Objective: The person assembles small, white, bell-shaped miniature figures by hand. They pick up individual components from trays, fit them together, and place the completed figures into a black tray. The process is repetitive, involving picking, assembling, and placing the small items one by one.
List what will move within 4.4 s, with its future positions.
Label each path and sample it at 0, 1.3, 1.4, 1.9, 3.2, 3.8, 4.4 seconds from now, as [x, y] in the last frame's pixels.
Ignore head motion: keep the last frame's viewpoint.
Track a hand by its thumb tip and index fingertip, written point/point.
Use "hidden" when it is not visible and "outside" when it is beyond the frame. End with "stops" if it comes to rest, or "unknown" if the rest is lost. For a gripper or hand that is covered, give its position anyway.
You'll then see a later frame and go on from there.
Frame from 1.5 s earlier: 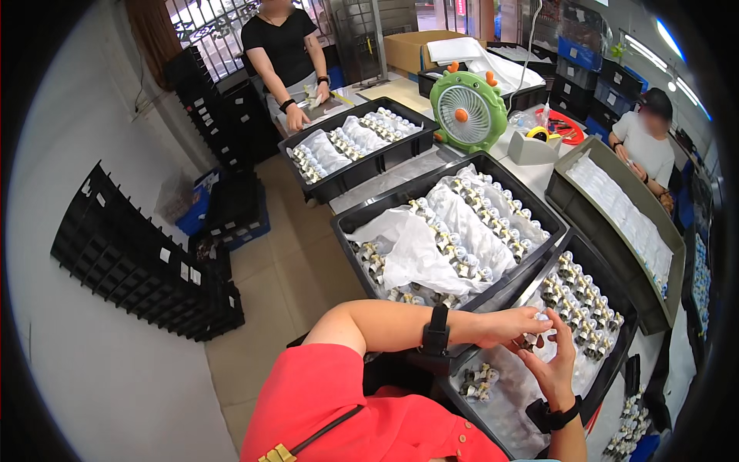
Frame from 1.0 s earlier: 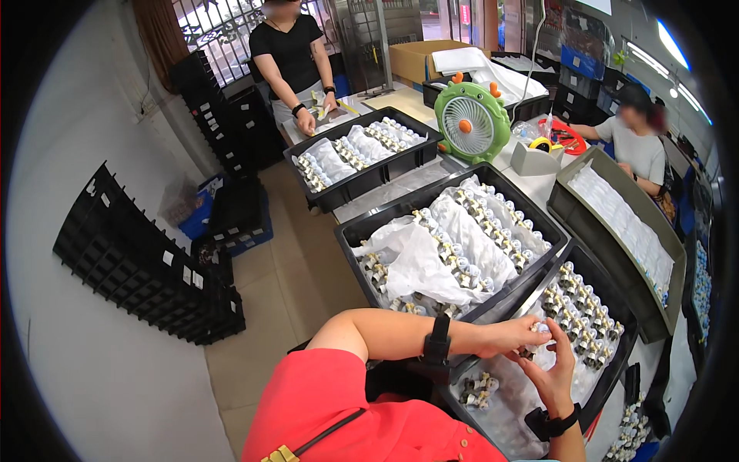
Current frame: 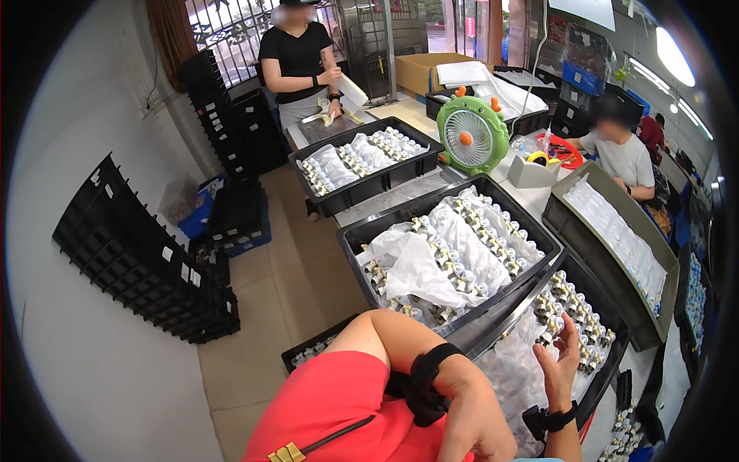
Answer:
left hand: outside outside outside outside [547, 320]/[548, 323] stops

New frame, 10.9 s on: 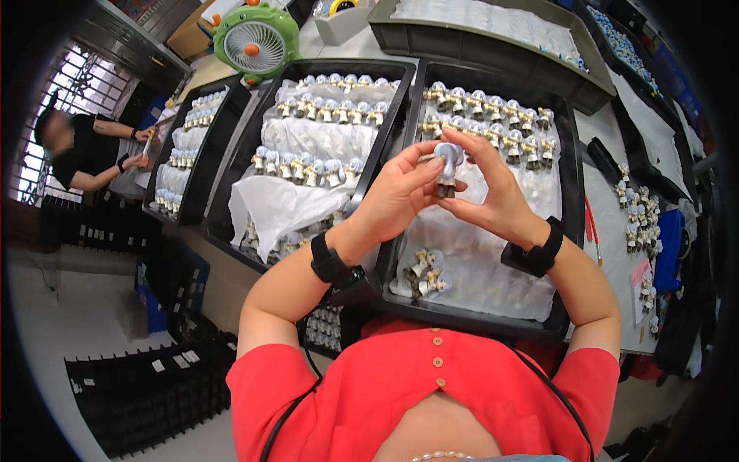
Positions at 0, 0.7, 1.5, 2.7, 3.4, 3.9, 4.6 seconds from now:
white and gold miniature figurine: [447, 167] [462, 216] [440, 253] [442, 262] [438, 258] [438, 253] [439, 252]
left hand: [437, 157]/[448, 145] [468, 205]/[469, 173] [425, 274]/[443, 234] [313, 231]/[312, 224] stops
right hand: [450, 200]/[448, 132] [472, 236]/[459, 198] [458, 256]/[440, 228] [449, 281]/[436, 244] [445, 265]/[442, 246] [444, 256]/[434, 233] [439, 266]/[434, 236]

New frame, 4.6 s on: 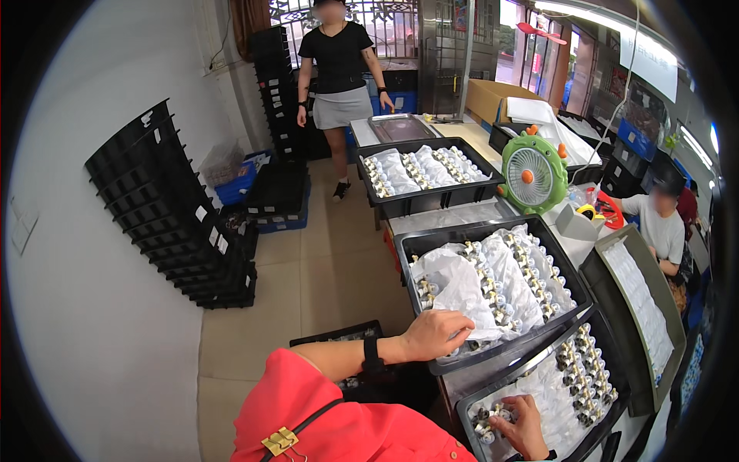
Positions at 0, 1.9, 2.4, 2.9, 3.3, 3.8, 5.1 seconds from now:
white and gold miniature figurine: [505, 413] [516, 424] stops
left hand: [466, 332]/[468, 327] [466, 342]/[470, 334] [468, 336]/[472, 331] [428, 169]/[436, 175] [562, 331]/[565, 326] [556, 329]/[560, 325] [553, 341]/[556, 340]

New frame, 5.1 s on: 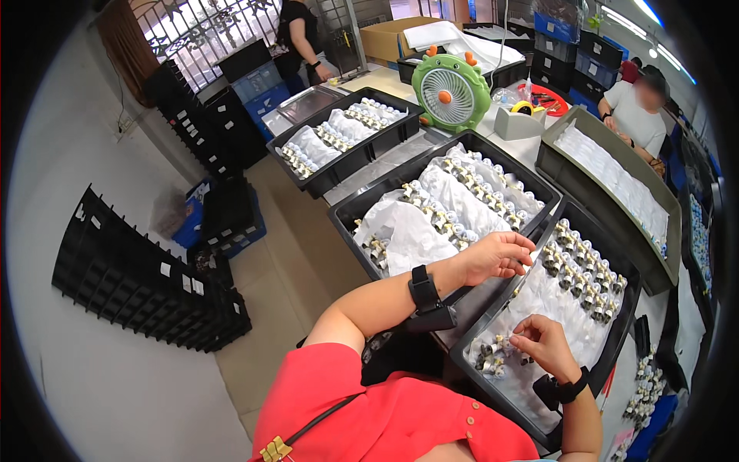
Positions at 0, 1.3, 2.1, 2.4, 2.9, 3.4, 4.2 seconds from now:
white and gold miniature figurine: [525, 350] [525, 350] [535, 336] [533, 338] [534, 331] [520, 335] [515, 335]
white and gold miniature figurine: [494, 345] [494, 345] [516, 328] [518, 326] [521, 323] [509, 329] [518, 330]
left hand: [527, 252]/[531, 249] [530, 267]/[537, 266] [528, 321]/[543, 303] [512, 335]/[536, 317] [511, 329]/[520, 313] [515, 327]/[529, 300] [520, 325]/[536, 308]
right hand: [514, 339]/[518, 336] [517, 362]/[524, 328] [527, 341]/[535, 317] [527, 339]/[541, 319] [521, 349]/[536, 310] [500, 350]/[526, 310] [495, 348]/[518, 309]

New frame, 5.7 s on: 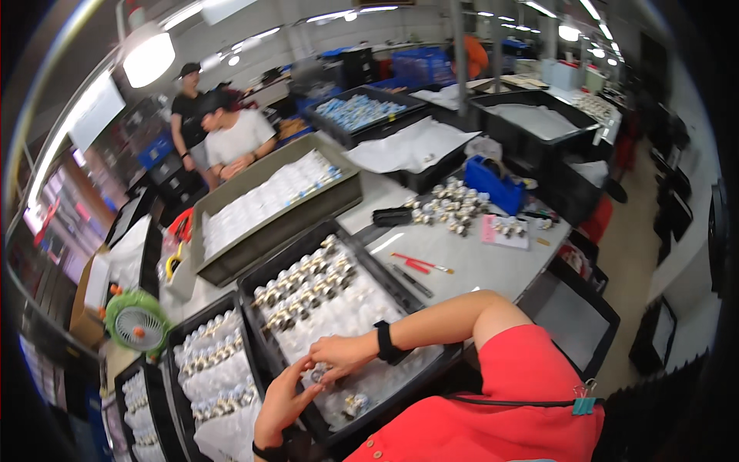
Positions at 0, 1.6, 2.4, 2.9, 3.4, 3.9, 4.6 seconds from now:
white and gold miniature figurine: [322, 371] [338, 368] [338, 368] [338, 365] [342, 364] [357, 342] [348, 345]
white and gold miniature figurine: [328, 374] [328, 374] [328, 374] [328, 374] [329, 374] [349, 353] [336, 354]
white and gold miniature figurine: [353, 405] [353, 405] [353, 405] [353, 405] hidden hidden [331, 366]
left hand: [322, 387]/[309, 355] [325, 384]/[315, 357] [332, 381]/[320, 355] [306, 362]/[297, 346] [365, 407]/[362, 388] [361, 400]/[367, 383] [332, 366]/[321, 349]
right hand: [326, 381]/[314, 365] [582, 90]/[581, 73] [368, 348]/[339, 336] [355, 377]/[316, 357] [354, 373]/[320, 370] [368, 349]/[335, 347] [360, 363]/[322, 337]

